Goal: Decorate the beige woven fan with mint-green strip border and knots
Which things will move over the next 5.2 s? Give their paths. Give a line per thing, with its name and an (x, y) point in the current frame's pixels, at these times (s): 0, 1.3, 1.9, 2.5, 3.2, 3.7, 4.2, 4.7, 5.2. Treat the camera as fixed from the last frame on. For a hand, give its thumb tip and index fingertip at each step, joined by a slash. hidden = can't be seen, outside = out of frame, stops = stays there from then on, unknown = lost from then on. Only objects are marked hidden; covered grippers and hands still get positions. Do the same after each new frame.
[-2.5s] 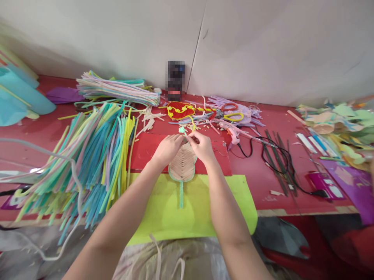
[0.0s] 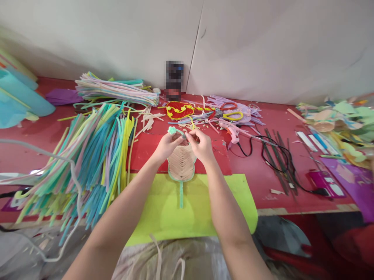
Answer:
mint-green knotted pipe cleaner: (178, 132) (193, 132) (196, 130) (184, 131) (181, 133) (183, 134) (182, 134) (185, 133) (188, 133)
left hand: (185, 137)/(185, 138) (185, 139)/(183, 140) (180, 133)/(179, 130) (179, 132)/(182, 132) (175, 133)/(178, 128) (175, 133)/(178, 128) (175, 135)/(178, 133) (180, 133)/(179, 133) (182, 138)/(182, 138)
right hand: (187, 134)/(188, 140) (192, 131)/(190, 135) (196, 127)/(194, 128) (188, 131)/(186, 131) (184, 134)/(183, 134) (188, 136)/(183, 133) (189, 139)/(184, 132) (186, 134)/(183, 133) (188, 132)/(184, 134)

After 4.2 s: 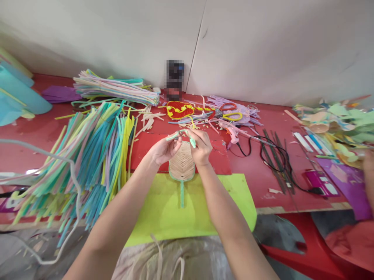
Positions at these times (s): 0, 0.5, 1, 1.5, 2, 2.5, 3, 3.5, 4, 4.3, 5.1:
left hand: (176, 135)/(180, 133) (182, 133)/(180, 133) (183, 137)/(183, 138) (182, 138)/(182, 138) (181, 135)/(182, 138) (180, 136)/(180, 138) (181, 135)/(183, 138) (182, 137)/(182, 141) (185, 135)/(184, 139) (182, 134)/(180, 140) (186, 137)/(184, 142)
right hand: (190, 139)/(186, 132) (187, 134)/(185, 132) stops

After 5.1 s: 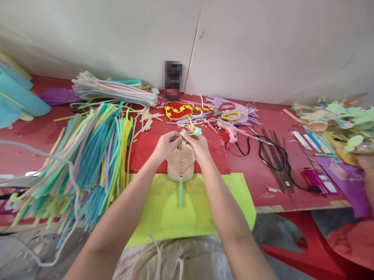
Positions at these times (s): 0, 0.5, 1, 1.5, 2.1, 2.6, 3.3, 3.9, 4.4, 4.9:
left hand: (184, 137)/(182, 142) (185, 139)/(181, 142) (181, 135)/(179, 140) (174, 131)/(173, 130) (183, 135)/(182, 135) (178, 133)/(178, 136) (182, 137)/(180, 140) (172, 130)/(179, 132) (181, 133)/(181, 137) (184, 139)/(182, 146)

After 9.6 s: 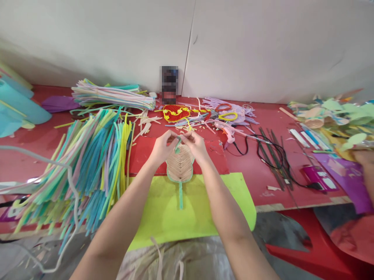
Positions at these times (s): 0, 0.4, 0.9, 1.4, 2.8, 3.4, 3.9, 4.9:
right hand: (182, 136)/(183, 138) (183, 137)/(183, 138) (183, 138)/(183, 137) (182, 138)/(183, 137) (185, 134)/(185, 134) (185, 134)/(184, 136) (182, 137)/(182, 137) (179, 139)/(176, 139)

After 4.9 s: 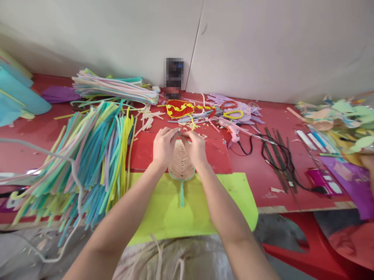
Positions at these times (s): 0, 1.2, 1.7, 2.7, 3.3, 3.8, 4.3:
right hand: (182, 136)/(179, 136) (186, 137)/(179, 131) (188, 133)/(182, 132) (187, 133)/(186, 131) (189, 131)/(187, 130) (187, 132)/(186, 132) (189, 129)/(185, 127)

